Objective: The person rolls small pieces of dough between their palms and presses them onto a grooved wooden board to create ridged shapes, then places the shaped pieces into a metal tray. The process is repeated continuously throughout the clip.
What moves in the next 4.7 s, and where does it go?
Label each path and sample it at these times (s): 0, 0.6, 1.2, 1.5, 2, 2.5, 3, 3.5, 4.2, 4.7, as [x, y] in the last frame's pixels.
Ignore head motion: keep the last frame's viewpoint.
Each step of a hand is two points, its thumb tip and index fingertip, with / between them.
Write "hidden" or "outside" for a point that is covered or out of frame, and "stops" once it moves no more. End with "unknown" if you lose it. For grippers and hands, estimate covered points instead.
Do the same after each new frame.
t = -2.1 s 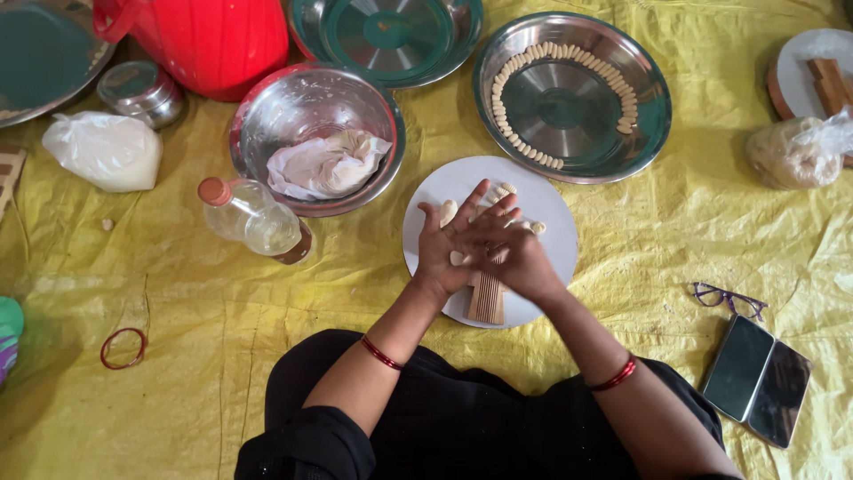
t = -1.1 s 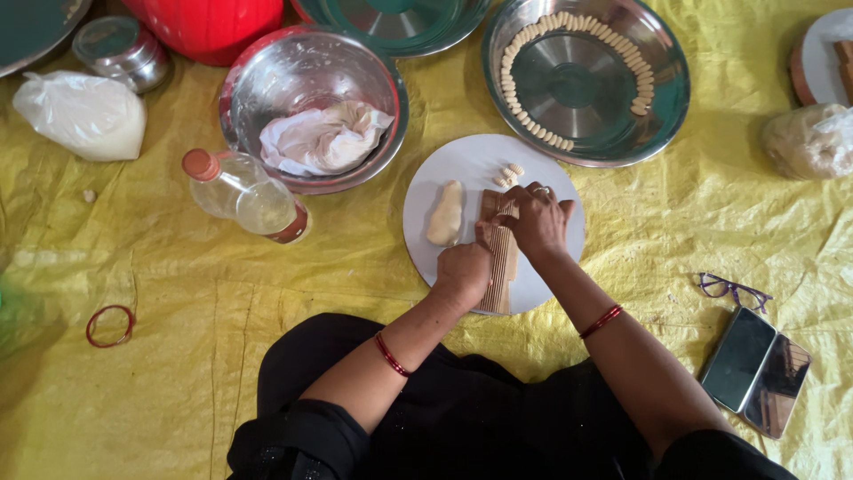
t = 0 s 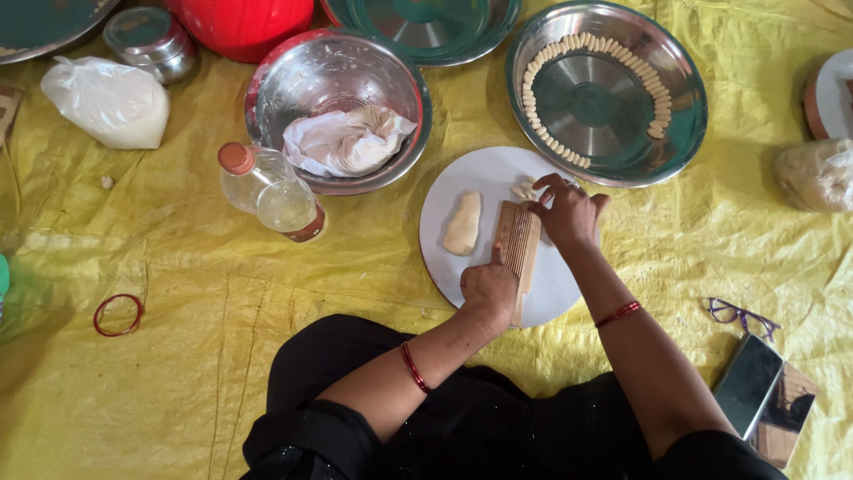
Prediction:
small dough piece: [532, 197] [528, 179] [526, 170] [526, 170] hidden hidden hidden hidden hidden hidden
small dough piece: hidden [553, 226] [553, 226] [561, 224] hidden hidden hidden hidden hidden [476, 251]
left hand: [491, 302]/[490, 256] [492, 299]/[490, 249] [486, 292]/[497, 271] [496, 268]/[495, 271] [503, 218]/[536, 204] [470, 223]/[508, 192] [488, 213]/[537, 198] [488, 211]/[529, 185] [479, 197]/[525, 212] [450, 184]/[485, 174]
right hand: [525, 205]/[538, 190] [514, 190]/[523, 166] [555, 191]/[553, 184] [560, 231]/[559, 219] [459, 257]/[464, 198] [435, 293]/[431, 210] [452, 278]/[460, 196] [472, 275]/[466, 188] [489, 236]/[454, 202] [477, 250]/[482, 234]

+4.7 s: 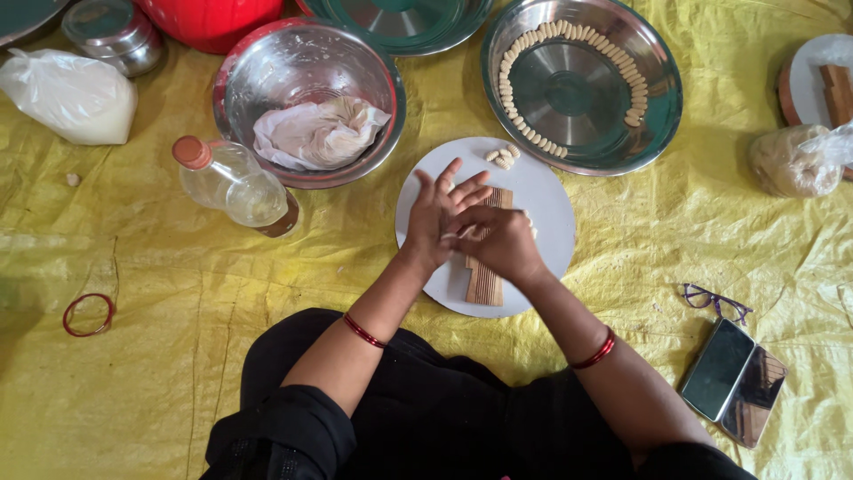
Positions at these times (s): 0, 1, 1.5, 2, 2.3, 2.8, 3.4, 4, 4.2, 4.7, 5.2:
small dough piece: [450, 240] [500, 207] [505, 197] [517, 171] stops
small dough piece: hidden hidden hidden [526, 211] [525, 211] hidden hidden hidden hidden [470, 248] [486, 237]
left hand: [424, 172]/[461, 162] [484, 263]/[478, 216] [485, 263]/[476, 222] [484, 258]/[479, 217] [504, 236]/[501, 223] [478, 191]/[538, 198] [431, 163]/[497, 141] [445, 176]/[506, 161] [463, 195]/[511, 181] [448, 188]/[491, 191] [425, 162]/[462, 152]
right hand: [452, 239]/[457, 223] [493, 208]/[502, 186] [505, 191]/[510, 177] [530, 217]/[540, 200] [524, 218]/[528, 206] [446, 268]/[456, 219] [439, 255]/[440, 181] [407, 270]/[399, 197] [415, 254]/[420, 172] [459, 244]/[436, 204] [484, 214]/[488, 205]

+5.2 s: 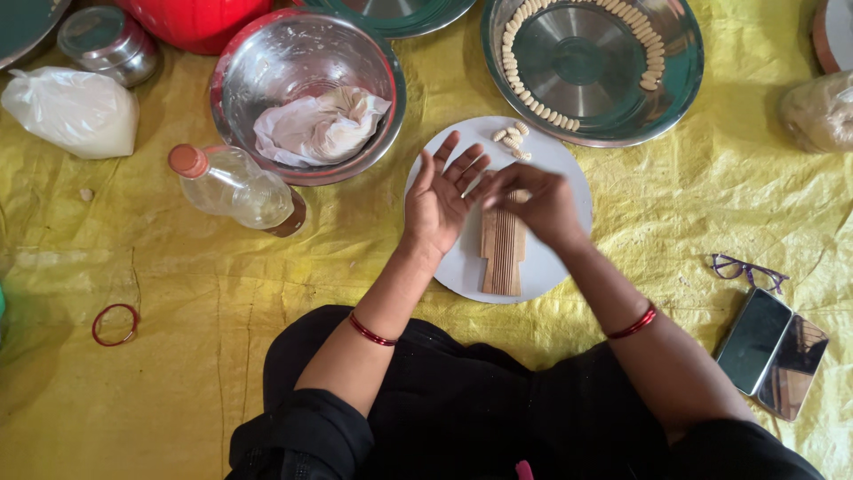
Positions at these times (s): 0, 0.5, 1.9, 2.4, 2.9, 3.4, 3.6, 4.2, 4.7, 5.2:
small dough piece: [489, 226] [505, 215] [523, 159] [516, 163] stops
small dough piece: [543, 202] [543, 202] [543, 202] [544, 205] [493, 213] hidden hidden hidden [460, 220] [516, 199]
thin wooden stick: hidden [510, 207] [536, 158] hidden hidden hidden hidden hidden hidden [523, 195]
left hand: [424, 153]/[462, 139] [502, 262]/[495, 214] [497, 261]/[493, 225] [499, 192]/[507, 192] [458, 171]/[516, 168] [504, 208]/[540, 173] [453, 188]/[497, 145] [453, 193]/[513, 184] [406, 158]/[479, 135] [508, 215]/[490, 208]
right hand: [489, 201]/[492, 192] [507, 211]/[508, 198] [530, 162]/[541, 145] [532, 205]/[535, 195] [473, 221]/[481, 200] [427, 257]/[424, 168] [429, 271]/[418, 185] [433, 279]/[413, 191] [466, 210]/[469, 194] [514, 201]/[518, 188]

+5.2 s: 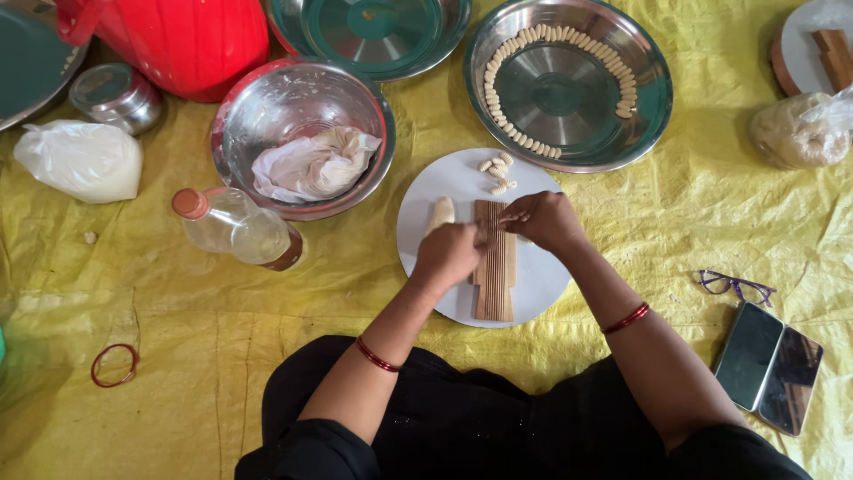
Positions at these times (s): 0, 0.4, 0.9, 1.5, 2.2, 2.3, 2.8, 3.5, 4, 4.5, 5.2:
small dough piece: [501, 224] [496, 234] [499, 218] [495, 195] [495, 195] [495, 195] hidden hidden hidden hidden hidden
left hand: [495, 240]/[478, 234] [492, 275]/[475, 251] [489, 267]/[475, 217] [493, 278]/[477, 215] [472, 207]/[476, 192] [469, 202]/[475, 190] [426, 183]/[481, 173] [421, 204]/[484, 181] [448, 193]/[508, 176] [438, 195]/[496, 173] [439, 196]/[502, 171]
right hand: [501, 226]/[504, 214] [494, 238]/[500, 212] [495, 218]/[504, 197] [513, 190]/[519, 172] [528, 226]/[527, 213] [531, 221]/[529, 213] [436, 227]/[434, 181] [419, 271]/[414, 196] [427, 269]/[419, 193] [420, 285]/[405, 209] [426, 294]/[409, 215]

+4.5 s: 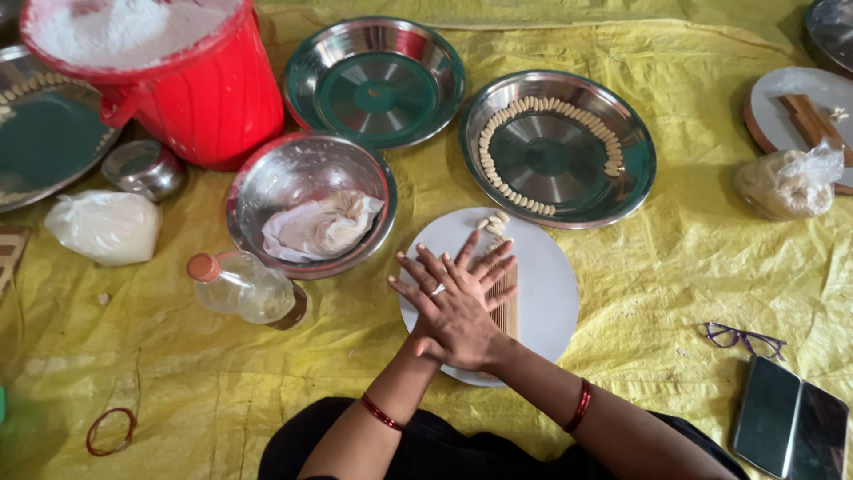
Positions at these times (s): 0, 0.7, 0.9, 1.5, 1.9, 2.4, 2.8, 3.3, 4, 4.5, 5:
small dough piece: hidden hidden hidden [452, 297] [489, 255] [495, 288] [498, 282] [501, 273] [506, 269] [520, 253] [517, 236]
left hand: [431, 257]/[485, 234] [431, 258]/[489, 232] [430, 268]/[501, 264] [398, 247]/[465, 223] [457, 246]/[472, 237] [488, 324]/[480, 285] [486, 335]/[477, 279] [485, 335]/[475, 277] [485, 337]/[476, 275] [486, 338]/[477, 280] [486, 339]/[478, 284]
right hand: [413, 344]/[398, 271] [420, 353]/[402, 277] [417, 343]/[403, 263] [455, 279]/[451, 257] [490, 270]/[491, 257] [495, 292]/[496, 276] [495, 286]/[501, 262] [496, 270]/[505, 256] [499, 280]/[501, 262] [523, 255]/[532, 246] [522, 240]/[526, 230]

